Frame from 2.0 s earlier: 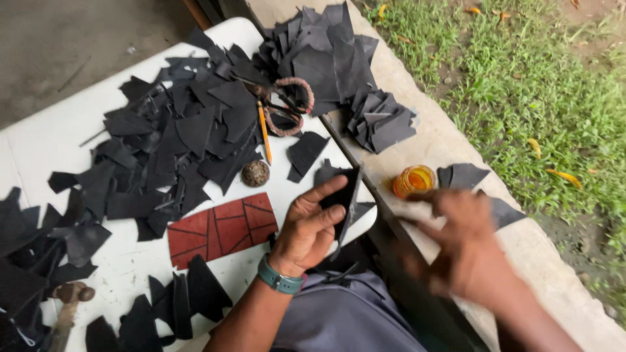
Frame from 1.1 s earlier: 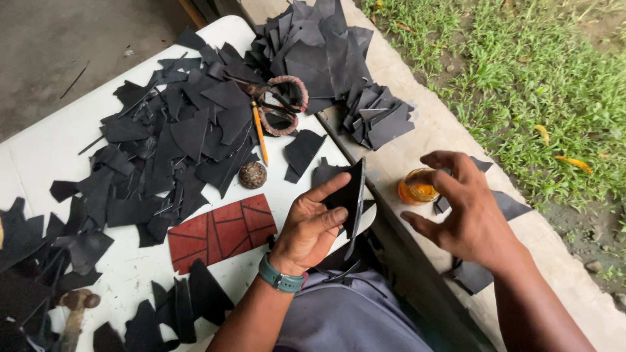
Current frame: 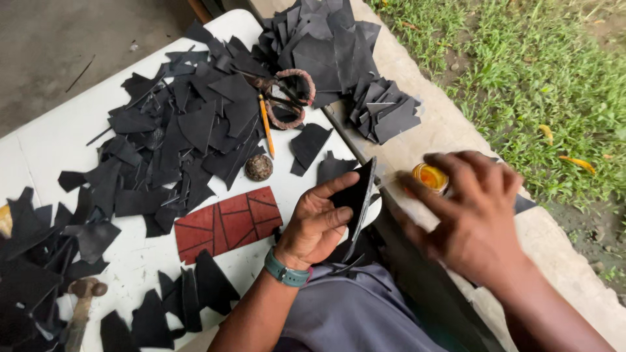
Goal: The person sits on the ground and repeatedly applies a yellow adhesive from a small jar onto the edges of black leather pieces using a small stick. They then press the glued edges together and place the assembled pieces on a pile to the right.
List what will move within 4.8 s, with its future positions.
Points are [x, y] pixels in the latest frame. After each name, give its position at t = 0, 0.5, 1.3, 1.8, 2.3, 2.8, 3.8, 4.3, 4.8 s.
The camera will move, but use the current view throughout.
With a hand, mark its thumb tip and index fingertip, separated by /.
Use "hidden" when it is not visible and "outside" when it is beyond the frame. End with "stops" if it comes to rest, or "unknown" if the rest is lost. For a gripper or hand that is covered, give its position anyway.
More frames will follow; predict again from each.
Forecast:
triangular black leather piece stack: [357, 198] [338, 197] [353, 192] [351, 189] [341, 181] [339, 185] [344, 190] [353, 202] [362, 225]
left hand: [347, 216]/[354, 180] [333, 211]/[336, 176] [346, 209]/[347, 174] [347, 205]/[347, 170] [347, 209]/[338, 159] [346, 212]/[338, 160] [347, 217]/[344, 166] [345, 231]/[353, 176] [345, 242]/[362, 193]
right hand: [404, 224]/[402, 189] [422, 201]/[428, 171] [430, 251]/[427, 202] [379, 280]/[366, 238] [377, 270]/[376, 237] [365, 285]/[362, 249] [368, 271]/[361, 231] [376, 253]/[368, 214] [389, 231]/[387, 188]

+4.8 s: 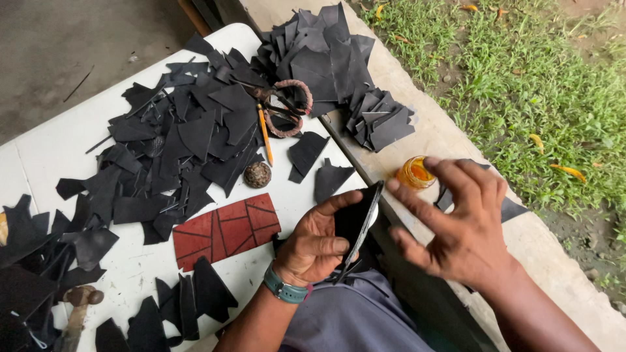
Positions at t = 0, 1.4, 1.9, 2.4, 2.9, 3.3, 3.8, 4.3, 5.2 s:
triangular black leather piece stack: [360, 223] [284, 211] [279, 204] stops
narrow black leather piece stack: hidden hidden hidden hidden [416, 139] [368, 152] [352, 197] [336, 193] [341, 214]
left hand: [344, 242]/[360, 193] [279, 216]/[281, 187] [291, 205]/[278, 176] [389, 142]/[387, 117] [394, 144]/[404, 130] [356, 160]/[347, 127] [341, 211]/[348, 184] [337, 202]/[331, 173] [333, 223]/[338, 192]
right hand: [387, 230]/[385, 187] [409, 251]/[426, 206] [412, 247]/[427, 204] [445, 203]/[460, 168] [413, 202]/[420, 178] [420, 209]/[425, 178] [423, 233]/[426, 185] [357, 232]/[383, 191] [378, 246]/[372, 194]

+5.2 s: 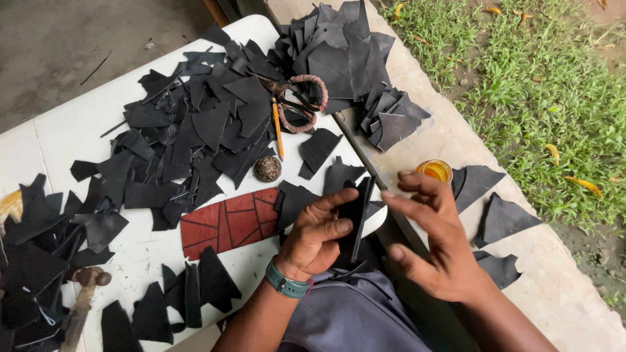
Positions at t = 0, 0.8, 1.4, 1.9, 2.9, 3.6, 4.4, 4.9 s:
narrow black leather piece stack: [355, 217] [353, 224] [355, 215] [349, 207] [355, 203] [350, 194] [349, 207] [364, 236]
left hand: [347, 225]/[354, 194] [345, 232]/[355, 201] [344, 222]/[353, 193] [343, 225]/[347, 188] [354, 221]/[355, 185] [356, 216]/[347, 175] [347, 227]/[347, 184] [349, 254]/[364, 209]
right hand: [393, 251]/[389, 199] [391, 233]/[390, 185] [374, 273]/[368, 236] [442, 196]/[440, 175] [386, 272]/[366, 243] [373, 238]/[374, 217] [364, 303]/[362, 265] [384, 252]/[386, 206]

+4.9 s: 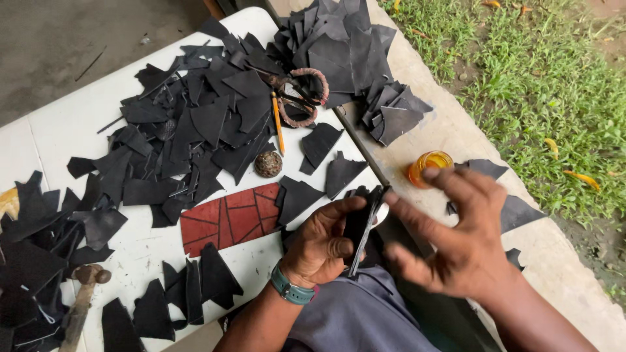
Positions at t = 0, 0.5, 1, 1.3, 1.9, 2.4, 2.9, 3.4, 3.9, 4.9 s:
narrow black leather piece stack: [363, 227] [360, 205] [362, 208] [269, 187] [258, 207] stops
pale-edged black leather piece stack: [398, 122] [398, 122] [398, 122] [398, 122] [398, 122] [404, 122] [408, 123] [412, 123] [418, 129] [393, 134]
left hand: [348, 245]/[363, 200] [350, 228]/[357, 186] [360, 224]/[365, 187] [263, 190]/[267, 164] [260, 210]/[243, 185] [389, 135]/[388, 105] [387, 129]/[394, 105] [390, 135]/[411, 118] [390, 146]/[420, 139] [375, 148]/[376, 129]
right hand: [383, 243]/[385, 196] [371, 268]/[368, 229] [372, 290]/[371, 254] [389, 282]/[395, 248] [401, 251]/[412, 213] [420, 238]/[434, 202] [465, 179]/[492, 144] [463, 150]/[487, 101] [426, 195]/[429, 165] [441, 207]/[445, 176]

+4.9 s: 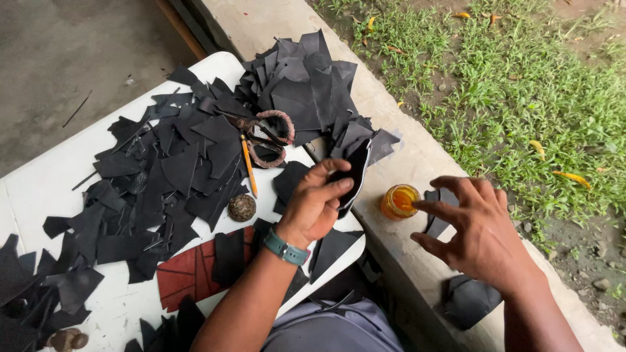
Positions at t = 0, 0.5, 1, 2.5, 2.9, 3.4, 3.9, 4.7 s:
pale-edged black leather piece stack: [353, 174] [336, 191] [327, 197] [338, 202] [331, 218] [341, 250] [341, 251] [321, 221]
left hand: [346, 182]/[345, 162] [343, 202]/[335, 179] [341, 209]/[331, 181] [346, 212]/[344, 195] [329, 217]/[333, 195] [342, 246]/[347, 218] [348, 252]/[349, 227] [333, 221]/[328, 202]
right hand: [414, 239]/[415, 207] [386, 244]/[409, 201] [353, 233]/[372, 201] [362, 213]/[384, 172] [379, 233]/[386, 185] [372, 217]/[377, 170] [374, 214]/[378, 169] [356, 244]/[378, 200]

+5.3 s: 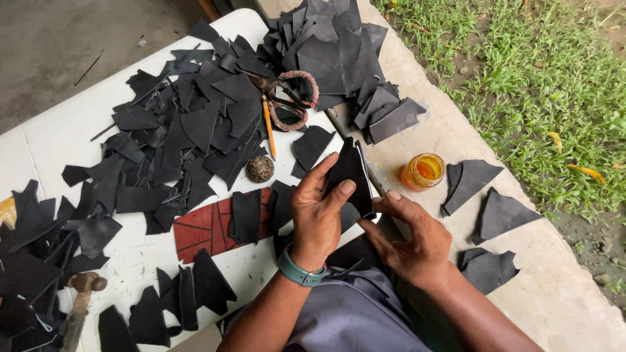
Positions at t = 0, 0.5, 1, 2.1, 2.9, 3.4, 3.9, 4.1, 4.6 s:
pale-edged black leather piece stack: [352, 181] [358, 198] [360, 201] [361, 208] [351, 193] [358, 190] [356, 186] [354, 184] [355, 194]
left hand: [351, 185]/[338, 154] [348, 203]/[352, 178] [351, 207]/[356, 179] [348, 215]/[357, 189] [348, 211]/[348, 180] [355, 212]/[357, 175] [354, 217]/[356, 174] [348, 211]/[351, 170] [345, 215]/[349, 177]
right hand: [364, 224]/[394, 190] [395, 231]/[404, 184] [374, 262]/[370, 209] [390, 226]/[390, 184] [434, 209]/[437, 174] [393, 271]/[380, 208] [381, 277]/[373, 224] [375, 289]/[367, 245] [379, 254]/[373, 212]

